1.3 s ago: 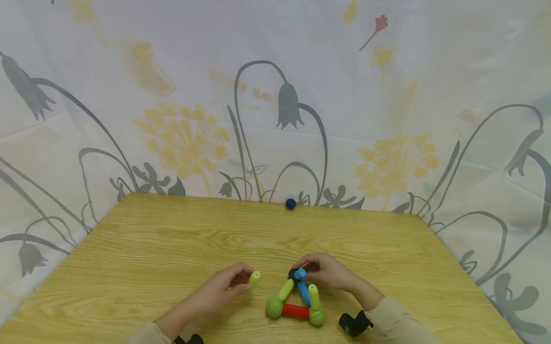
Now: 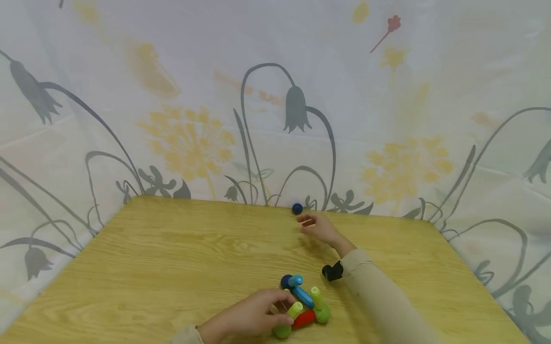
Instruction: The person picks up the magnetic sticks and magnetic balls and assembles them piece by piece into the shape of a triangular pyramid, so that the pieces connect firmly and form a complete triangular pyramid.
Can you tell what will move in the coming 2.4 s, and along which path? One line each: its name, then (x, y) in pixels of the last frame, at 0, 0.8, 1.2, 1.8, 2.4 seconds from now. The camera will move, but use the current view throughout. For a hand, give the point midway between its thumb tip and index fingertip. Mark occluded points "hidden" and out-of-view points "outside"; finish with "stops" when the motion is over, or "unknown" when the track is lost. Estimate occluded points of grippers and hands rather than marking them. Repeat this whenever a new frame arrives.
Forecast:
dark blue magnetic ball: (297, 208) (300, 230) (306, 244) (302, 278) (302, 284)
right hand: (301, 223) (300, 229) (306, 242) (303, 276) (312, 295)

